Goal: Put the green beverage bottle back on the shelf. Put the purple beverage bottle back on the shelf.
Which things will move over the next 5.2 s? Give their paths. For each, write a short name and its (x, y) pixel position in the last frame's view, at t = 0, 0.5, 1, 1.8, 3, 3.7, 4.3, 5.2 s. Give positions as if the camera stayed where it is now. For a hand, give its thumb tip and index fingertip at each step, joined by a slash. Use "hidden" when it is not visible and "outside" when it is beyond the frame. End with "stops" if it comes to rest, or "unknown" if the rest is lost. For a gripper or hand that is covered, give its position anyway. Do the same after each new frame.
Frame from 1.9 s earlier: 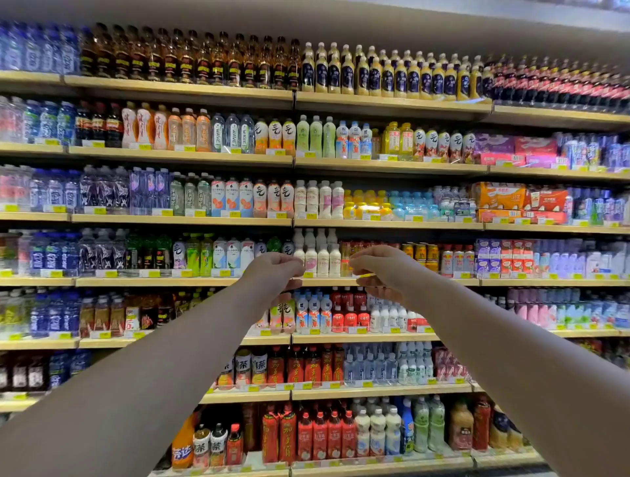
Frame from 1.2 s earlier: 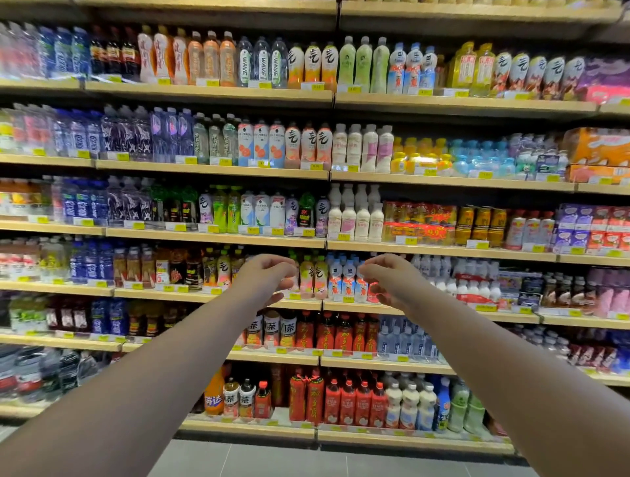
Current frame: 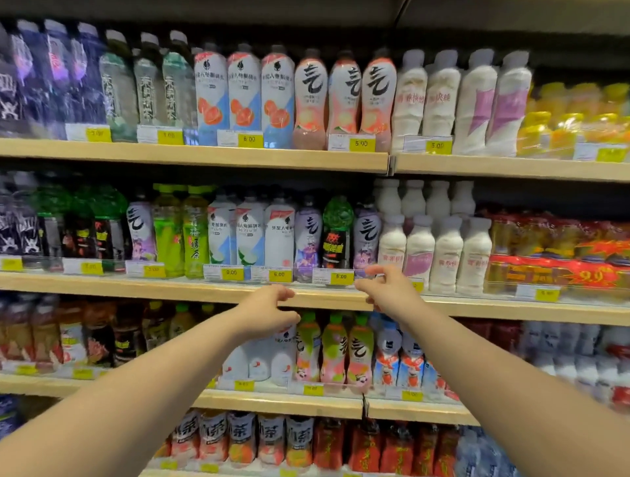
green bottle with black label: (338, 236) (338, 236) (339, 235) (229, 257) (95, 206) (119, 226) stops
purple sparkling water bottle: (142, 231) (142, 231) (142, 231) (142, 231) (142, 231) (142, 231) (142, 231) (160, 217)
left hand: (300, 313)/(295, 290) (293, 286)/(295, 273) (287, 277)/(298, 267) (160, 317)/(170, 284) (83, 286)/(89, 287) (79, 283)/(87, 284) (105, 280)/(119, 277) (146, 286)/(157, 283)
right hand: (354, 278)/(363, 271) (334, 235)/(360, 220) (325, 223)/(355, 206) (202, 243)/(232, 206) (60, 197)/(89, 166) (88, 212)/(116, 193) (122, 218)/(134, 180) (128, 208)/(136, 191)

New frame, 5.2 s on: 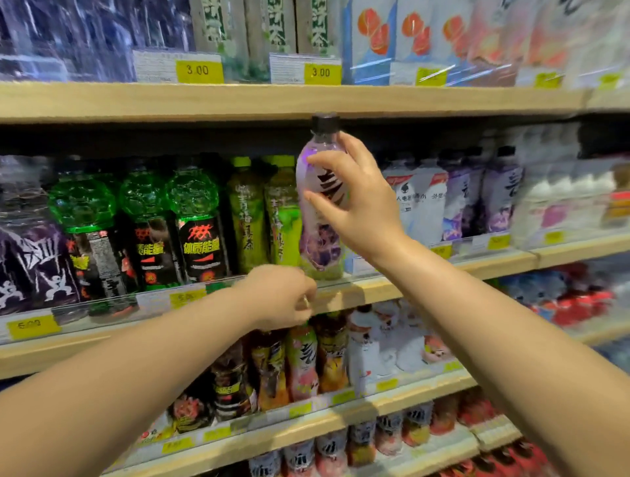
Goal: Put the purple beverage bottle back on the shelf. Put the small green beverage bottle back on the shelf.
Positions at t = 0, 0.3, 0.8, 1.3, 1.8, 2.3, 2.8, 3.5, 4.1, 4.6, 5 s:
purple sparkling water bottle: (322, 201) (433, 206) (532, 192) (491, 194) (487, 200) stops
small green and pink bottle: (302, 359) (302, 359) (302, 359) (302, 359) (302, 359) (302, 359) (302, 359) (302, 352) (393, 372) (498, 333) (485, 323)
left hand: (314, 304)/(314, 296) (397, 291)/(399, 282) (422, 269)/(426, 264) (420, 272)/(425, 271) (438, 275)/(434, 270) (313, 351)/(303, 292) (257, 376)/(249, 310) (248, 370)/(253, 307) (300, 372)/(295, 310) (444, 323)/(445, 269) (415, 327)/(437, 269)
right hand: (309, 192)/(311, 162) (427, 202)/(430, 175) (537, 190)/(541, 166) (492, 187)/(497, 163) (488, 205)/(488, 176) (404, 325)/(402, 288) (315, 374)/(325, 346) (293, 361)/(314, 347) (388, 381)/(399, 338) (505, 341)/(517, 307) (493, 330)/(504, 301)

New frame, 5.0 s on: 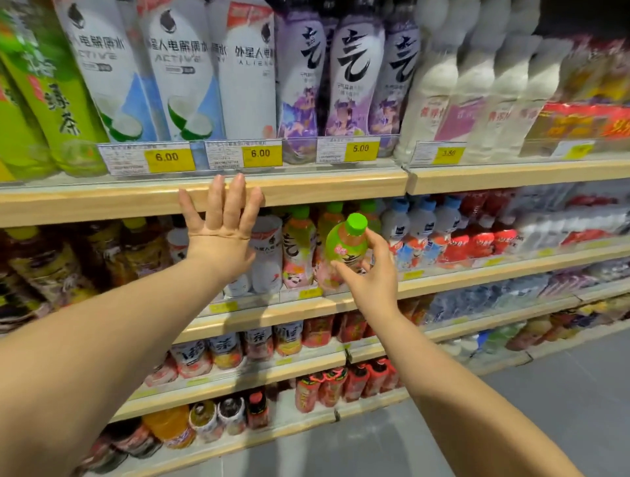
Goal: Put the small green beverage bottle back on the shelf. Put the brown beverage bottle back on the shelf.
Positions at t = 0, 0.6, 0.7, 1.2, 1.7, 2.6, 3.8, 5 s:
small green and pink bottle: (345, 253) (333, 244) (333, 243) (339, 247) stops
brown bottle with black label: outside outside outside outside outside outside outside (63, 363)
left hand: (246, 250)/(256, 179) (245, 237)/(259, 183) (242, 236)/(259, 183) (235, 280)/(231, 215) (56, 383)/(15, 340) (20, 286)/outside outside (78, 378)/(48, 379)
right hand: (333, 262)/(360, 229) (327, 244)/(347, 230) (327, 246)/(346, 232) (313, 268)/(326, 236) (117, 375)/(126, 330) (95, 360)/(103, 349) (125, 440)/(122, 414) (141, 436)/(121, 403)

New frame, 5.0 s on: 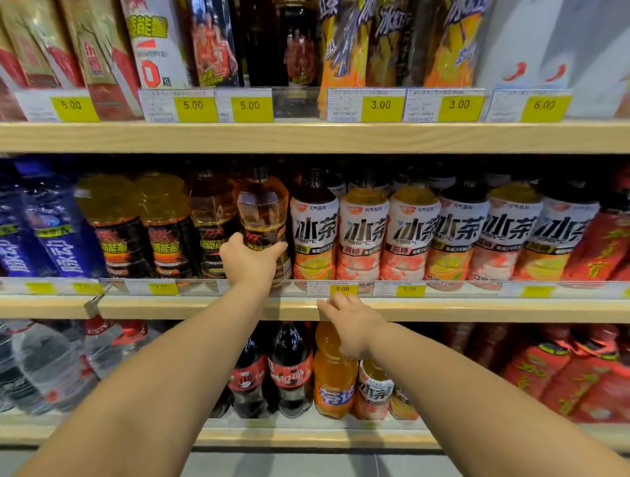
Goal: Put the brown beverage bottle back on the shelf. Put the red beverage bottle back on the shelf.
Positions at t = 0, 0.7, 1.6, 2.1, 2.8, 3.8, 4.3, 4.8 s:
brown bottle with black label: (264, 224) (330, 251) stops
red herbal tea bottle: hidden hidden (450, 383) (450, 384) (518, 382) outside outside outside
left hand: (283, 237)/(248, 237) (385, 328)/(386, 290) (394, 328)/(415, 302) (396, 325)/(418, 303) (445, 366)/(424, 301) outside/(625, 302) (523, 323)/(523, 312) (511, 304)/(512, 304)
right hand: (342, 342)/(316, 294) (435, 378)/(426, 328) (452, 403)/(455, 370) (452, 403)/(451, 368) (517, 390)/(521, 343) outside outside outside

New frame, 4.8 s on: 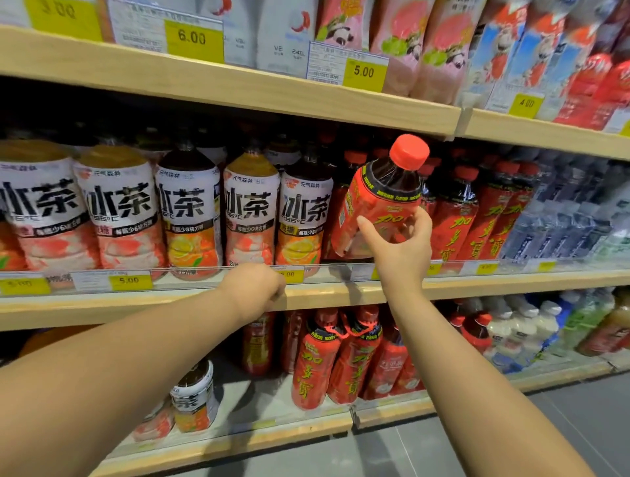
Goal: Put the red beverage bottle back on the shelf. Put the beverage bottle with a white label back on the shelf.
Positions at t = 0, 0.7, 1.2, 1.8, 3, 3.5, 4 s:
red herbal tea bottle: (379, 202) (355, 217) (356, 223) stops
dark iced tea bottle with white lemon label: (194, 396) (194, 396) (194, 396) (197, 388) (196, 356) (283, 298) (328, 204)
left hand: (261, 292)/(269, 292) (260, 298)/(269, 298) (158, 347)/(154, 285) (193, 373)/(171, 351) (207, 293)/(160, 304) (240, 285)/(237, 280) (214, 293)/(225, 285)
right hand: (364, 217)/(410, 204) (344, 227)/(385, 215) (235, 330)/(244, 287) (244, 343)/(238, 291) (154, 410)/(221, 318) (248, 336)/(300, 274) (294, 238)/(357, 197)

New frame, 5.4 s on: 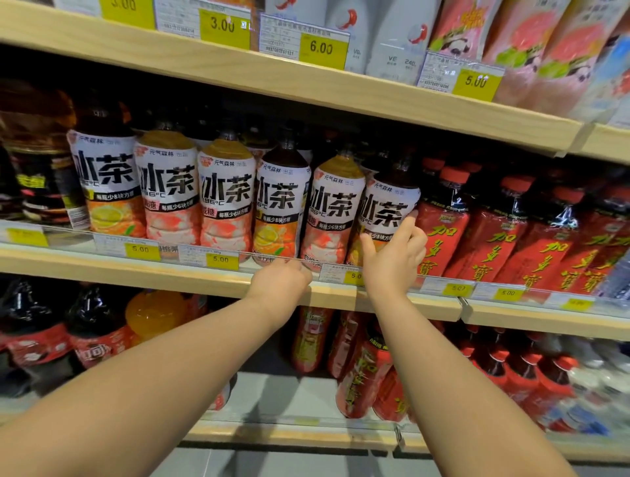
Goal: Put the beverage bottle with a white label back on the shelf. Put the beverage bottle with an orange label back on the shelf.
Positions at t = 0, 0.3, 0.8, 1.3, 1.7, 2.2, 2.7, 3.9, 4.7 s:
amber iced tea bottle with white and peach label: (220, 395) (220, 395) (220, 395) (210, 367) (194, 368) (187, 387) (279, 349) (332, 199) (326, 212)
left hand: (289, 289)/(299, 277) (231, 315)/(234, 268) (202, 331)/(195, 275) (224, 344)/(211, 332) (207, 349)/(189, 345) (225, 308)/(188, 309) (314, 273)/(279, 268) (265, 283)/(267, 275) (266, 286)/(272, 281)
right hand: (366, 232)/(411, 213) (310, 283)/(328, 236) (258, 331)/(261, 277) (269, 318)/(255, 275) (270, 327)/(257, 274) (258, 328)/(249, 298) (260, 360)/(306, 305) (318, 228)/(360, 194) (320, 235)/(358, 207)

